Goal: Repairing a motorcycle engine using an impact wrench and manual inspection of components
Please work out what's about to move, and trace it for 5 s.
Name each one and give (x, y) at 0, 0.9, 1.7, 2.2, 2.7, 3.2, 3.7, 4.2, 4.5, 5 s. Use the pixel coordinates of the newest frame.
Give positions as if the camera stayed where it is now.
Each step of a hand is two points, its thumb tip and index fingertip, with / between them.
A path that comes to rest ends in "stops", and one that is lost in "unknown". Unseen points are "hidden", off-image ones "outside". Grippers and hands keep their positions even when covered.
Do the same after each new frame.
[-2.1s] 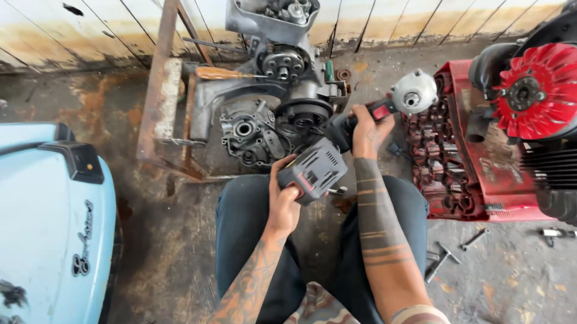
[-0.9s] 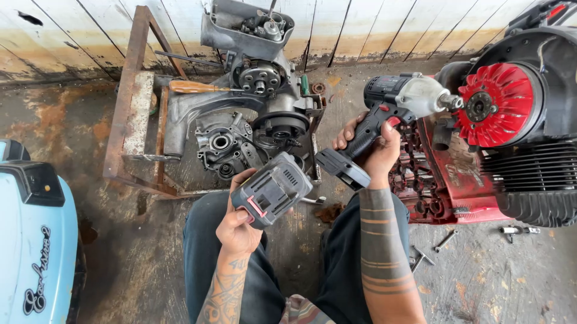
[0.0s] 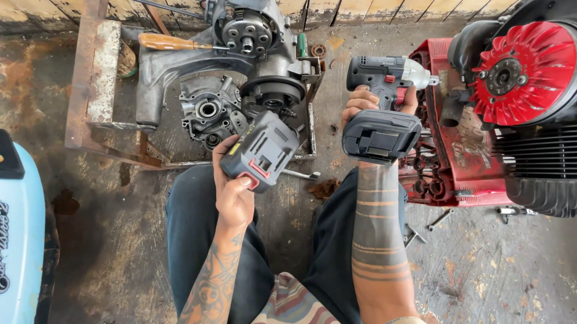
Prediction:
cordless impact wrench: (384, 95) (384, 96) (366, 102) (367, 103) (364, 100) (365, 101) (363, 100) (364, 99) (362, 102) (375, 98)
black battery pack with red latch: (261, 152) (324, 228) (315, 229) (312, 226) stops
left hand: (249, 180)/(237, 141) (304, 257)/(321, 211) (296, 248)/(315, 201) (299, 244)/(305, 169) (295, 241)/(300, 168) (295, 238)/(300, 169) (295, 238)/(301, 167) (294, 238)/(300, 168) (294, 239)/(301, 171) (290, 221)/(306, 191)
right hand: (416, 91)/(372, 87) (400, 97)/(357, 102) (370, 113)/(334, 109) (373, 112)/(336, 107) (366, 112)/(334, 106) (365, 113)/(335, 107) (365, 112)/(334, 106) (364, 112)/(336, 107) (361, 114)/(336, 110) (354, 107)/(349, 103)

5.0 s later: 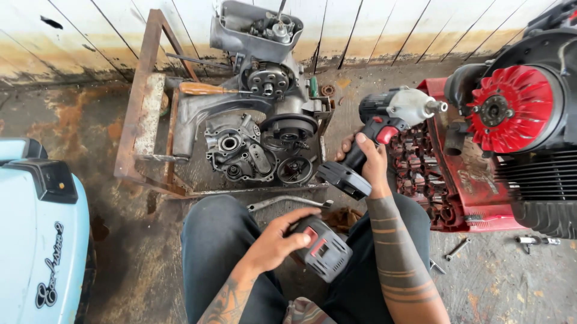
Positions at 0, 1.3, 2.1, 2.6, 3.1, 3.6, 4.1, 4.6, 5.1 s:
cordless impact wrench: (380, 131) (416, 151) (384, 229) (387, 218) (380, 225) (397, 207) (388, 190) (390, 190) (393, 189)
black battery pack with red latch: (322, 249) (281, 197) (345, 171) (355, 176) (348, 179) stops
left hand: (303, 240)/(318, 214) (238, 201)/(254, 191) (330, 162)/(329, 171) (348, 169)/(340, 177) (343, 178)/(331, 180) (344, 162)/(336, 164) (384, 200)/(388, 179) (391, 202)/(392, 183) (386, 207)/(390, 184)
right hand: (361, 138)/(357, 135) (381, 157)/(408, 146) (392, 240)/(385, 225) (387, 236)/(387, 213) (390, 244)/(386, 217) (384, 217)/(395, 199) (380, 210)/(381, 197) (369, 211)/(377, 197) (378, 206)/(387, 193)

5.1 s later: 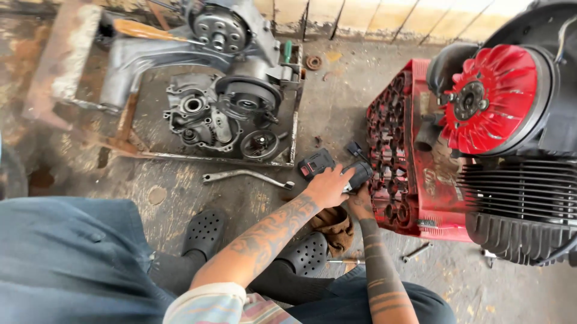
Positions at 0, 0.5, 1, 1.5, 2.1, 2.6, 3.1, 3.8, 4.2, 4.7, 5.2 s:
cordless impact wrench: (357, 176) (333, 174) stops
chrome socket: (218, 41) (218, 41) (215, 51) (213, 61) (198, 176) (213, 140) (182, 143) (166, 150) (162, 153) (162, 159) (155, 154)
left hand: (344, 196)/(351, 171) (218, 79)/(207, 73) (222, 60)/(204, 48) (218, 75)/(203, 69) (196, 183)/(194, 175) (207, 144)/(209, 156) (174, 149)/(185, 158) (156, 158)/(171, 162) (152, 162)/(166, 164) (150, 169)/(166, 168) (145, 164)/(160, 166)
right hand: (347, 193)/(358, 181) (350, 193)/(368, 179) (342, 197)/(357, 192) (353, 203)/(361, 195) (259, 227)/(257, 207) (215, 180)/(223, 159) (195, 95)/(230, 65) (188, 81)/(233, 59) (206, 76)/(217, 52) (211, 82)/(224, 53) (218, 79)/(228, 62)

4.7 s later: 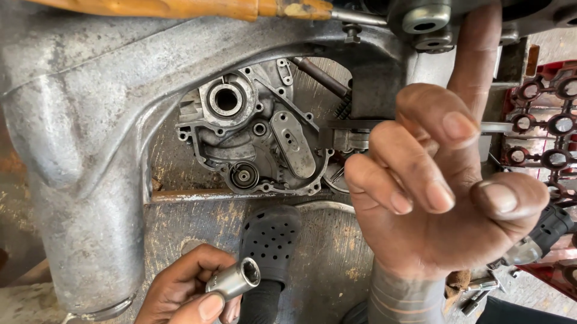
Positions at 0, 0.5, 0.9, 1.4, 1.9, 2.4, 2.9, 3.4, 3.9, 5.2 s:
chrome socket: (234, 279) (222, 283) (246, 265) (332, 227) (367, 241) (366, 253) (368, 251) (369, 253) (362, 250) (340, 247)
left hand: (214, 300)/(236, 275) (206, 306)/(230, 285) (233, 288)/(251, 271) (334, 254)/(324, 246) (331, 91)/(368, 4) (303, 78)/outside (289, 92)/outside (280, 109)/(344, 10) (291, 113)/(373, 8) (380, 177)/(394, 2)
right hand: (490, 199)/(491, 9) (504, 172)/(474, 39) (300, 274)/(294, 220) (341, 250)/(332, 204) (376, 246)/(365, 217) (376, 258)/(365, 230) (378, 255)/(367, 229) (381, 257)/(368, 230) (376, 251)/(360, 226) (350, 248)/(336, 222)

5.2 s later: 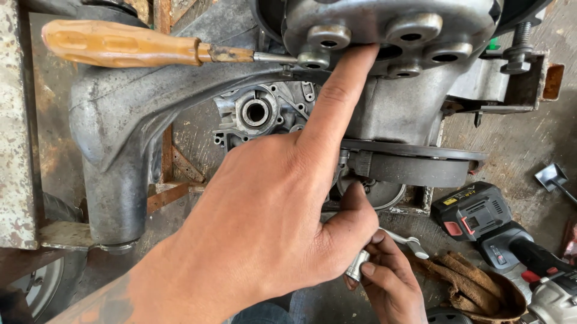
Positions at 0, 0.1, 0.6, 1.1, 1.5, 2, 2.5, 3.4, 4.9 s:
chrome socket: (358, 265) (358, 265) (358, 261) (360, 260) (363, 259) (366, 257) (362, 255) (369, 253) (377, 263)
left hand: (345, 192)/(353, 39) (348, 194)/(357, 41) (348, 186)/(377, 45) (310, 129)/(369, 48) (305, 110)/(359, 45) (335, 167)/(339, 48) (362, 194)/(361, 44) (353, 173)/(344, 55) (357, 160)/(356, 6)
right hand: (368, 269)/(359, 239) (367, 270)/(355, 235) (368, 264)/(358, 239) (372, 261)/(361, 237) (375, 261)/(364, 237) (377, 261)/(366, 235) (374, 258)/(363, 234) (380, 255)/(368, 233) (395, 257)/(384, 234)

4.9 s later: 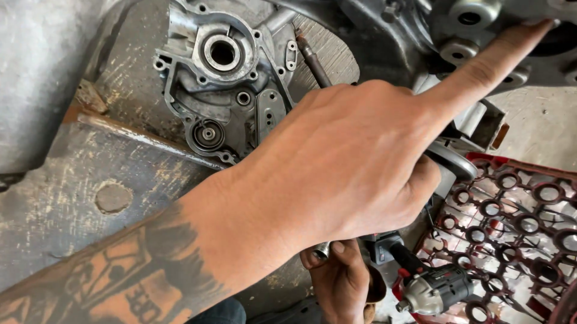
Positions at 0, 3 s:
left hand: (415, 153)/(514, 27) outside
right hand: (338, 248)/(331, 226) (329, 260)/(326, 239)

